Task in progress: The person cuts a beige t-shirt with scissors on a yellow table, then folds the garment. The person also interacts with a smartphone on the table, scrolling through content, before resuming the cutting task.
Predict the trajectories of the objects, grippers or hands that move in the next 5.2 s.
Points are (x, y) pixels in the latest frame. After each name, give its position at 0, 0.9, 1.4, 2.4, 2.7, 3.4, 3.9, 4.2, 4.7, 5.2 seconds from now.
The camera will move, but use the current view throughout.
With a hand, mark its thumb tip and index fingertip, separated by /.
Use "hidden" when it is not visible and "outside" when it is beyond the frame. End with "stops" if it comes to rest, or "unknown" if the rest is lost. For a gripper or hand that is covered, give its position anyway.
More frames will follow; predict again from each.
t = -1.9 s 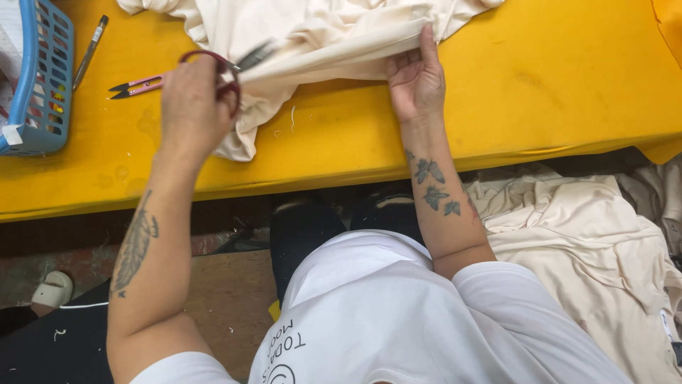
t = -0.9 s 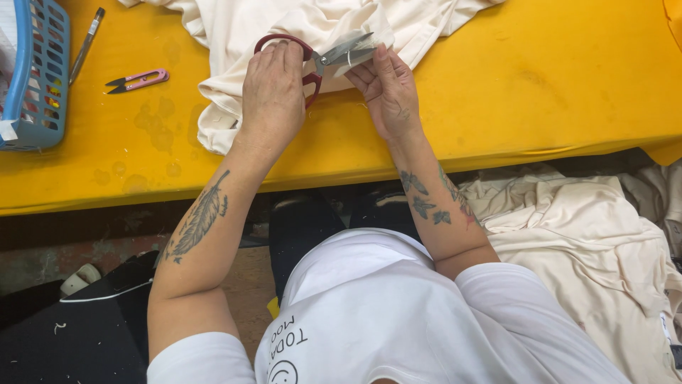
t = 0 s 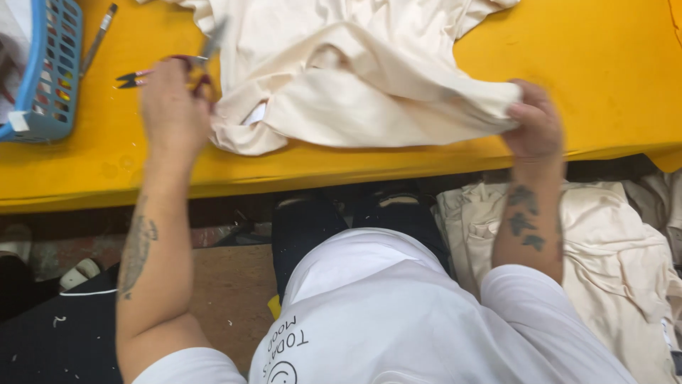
beige t-shirt: (346, 75) (349, 89) (347, 96) (345, 101) (347, 97) (314, 49) (331, 49) (355, 46) (366, 51) (366, 51)
red-handled scissors: (202, 66) (168, 110) (168, 110) (168, 110) (168, 110) (168, 110) (180, 105) (185, 101) (224, 94) (238, 90)
left hand: (202, 84)/(188, 70) (219, 147)/(222, 148) (232, 155)/(228, 141) (219, 180)/(221, 150) (221, 180)/(223, 149) outside (148, 118)/(137, 115) (170, 125)/(161, 129) (210, 129)/(204, 94) (214, 115)/(218, 89)
right hand: (512, 109)/(501, 98) (544, 108)/(553, 113) (446, 142)/(457, 127) (494, 120)/(505, 113) (418, 143)/(421, 114) (209, 45)/(212, 29) (279, 54)/(263, 61) (283, 64)/(286, 54) (273, 64)/(275, 56) (270, 68)/(269, 53)

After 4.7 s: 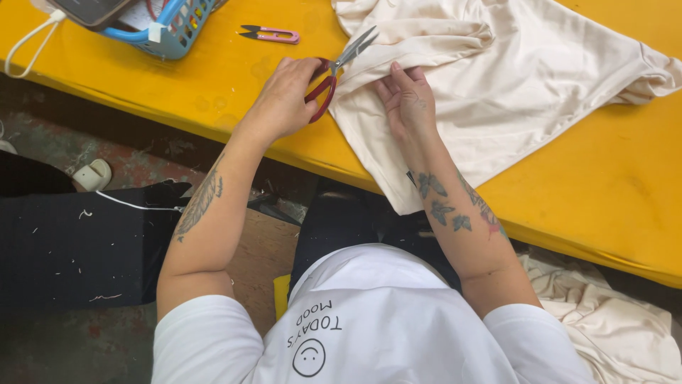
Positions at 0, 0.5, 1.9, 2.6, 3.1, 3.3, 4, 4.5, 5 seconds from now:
beige t-shirt: (485, 85) (487, 86) (489, 88) (490, 91) (490, 91) (491, 91) (447, 88) (440, 93) (433, 88)
red-handled scissors: (331, 73) (346, 73) (346, 66) (355, 65) (360, 65) (360, 66) (290, 62) (277, 69) (277, 69)
left hand: (313, 100)/(322, 66) (322, 89)/(337, 67) (320, 92)/(338, 60) (324, 79)/(344, 58) (330, 81)/(344, 67) (329, 81)/(340, 72) (284, 67)/(277, 46) (386, 89)/(389, 76) (397, 83)/(394, 40)
right hand: (392, 63)/(395, 57) (388, 66)/(394, 52) (390, 62)/(394, 48) (405, 54)/(416, 49) (403, 57)/(414, 46) (402, 57)/(414, 47) (662, 70)/outside (468, 91)/(488, 64) (477, 50)/(474, 54)

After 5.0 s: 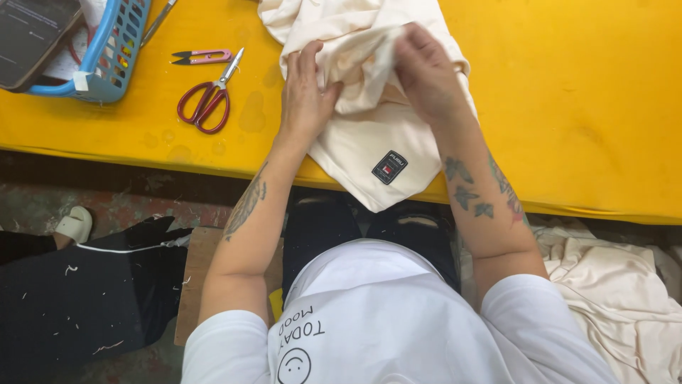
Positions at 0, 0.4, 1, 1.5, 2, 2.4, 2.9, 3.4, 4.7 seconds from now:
red-handled scissors: (211, 98) (211, 98) (211, 98) (211, 98) (211, 98) (211, 98) (211, 98) (211, 98) (253, 97)
left hand: (337, 85)/(321, 45) (311, 40)/(306, 24) (320, 53)/(329, 52) (308, 61)/(308, 49) (308, 67)/(312, 52) (310, 65)/(311, 44) (315, 70)/(315, 45) (341, 75)/(341, 69) (268, 112)/(254, 99)
right hand: (395, 42)/(394, 46) (451, 21)/(444, 19) (450, 24)/(445, 13) (471, 12)/outside (465, 17)/(456, 14) (427, 50)/(427, 55) (368, 59)/(371, 61) (368, 60)/(368, 52) (359, 68)/(359, 58)

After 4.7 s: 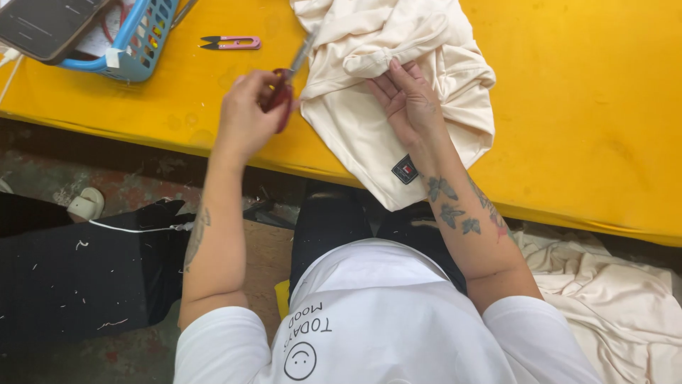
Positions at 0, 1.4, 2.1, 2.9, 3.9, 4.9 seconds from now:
beige t-shirt: (394, 80) (437, 71) (466, 65) (453, 64) (448, 62) (450, 72)
red-handled scissors: (283, 85) (239, 74) (234, 88) stops
left hand: (296, 102)/(283, 88) (244, 71)/(230, 63) (403, 72)/(396, 68) outside outside outside

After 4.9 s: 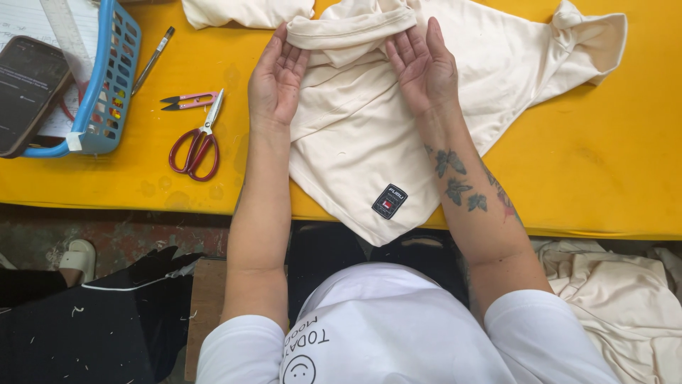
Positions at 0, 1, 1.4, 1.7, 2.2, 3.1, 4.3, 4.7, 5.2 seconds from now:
beige t-shirt: (410, 96) (400, 95) (395, 92) (393, 90) (394, 89) (383, 93) stops
smartphone: (27, 94) (27, 94) (27, 94) (27, 94) (58, 86) (131, 178) (155, 172) stops
left hand: (278, 40)/(284, 25) (290, 38)/(295, 27) (289, 35)/(291, 25) (287, 47)/(285, 33) (64, 111)/(23, 99) (157, 216)/(71, 184) (136, 154)/(148, 119) (112, 179)/(121, 170) (137, 161)/(139, 141)
right hand: (431, 25)/(430, 14) (412, 31)/(423, 12) (417, 29)/(425, 11) (413, 30)/(421, 14) (407, 30)/(412, 16) (403, 31)/(409, 18) stops

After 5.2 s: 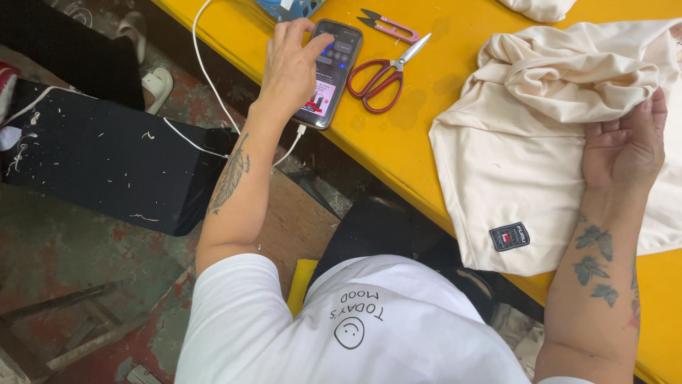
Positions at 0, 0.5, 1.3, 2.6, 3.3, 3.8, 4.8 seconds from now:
left hand: (311, 54)/(327, 37) (307, 53)/(320, 37) (319, 58)/(339, 45) (293, 125)/(313, 123) (275, 106)/(292, 92) (276, 111)/(296, 100) (285, 112)/(303, 101)
right hand: (643, 98)/(657, 88) (642, 98)/(656, 87) (641, 98)/(654, 87) (647, 104)/(640, 85) (648, 101)/(660, 88) (648, 103)/(648, 84) (645, 102)/(660, 88)

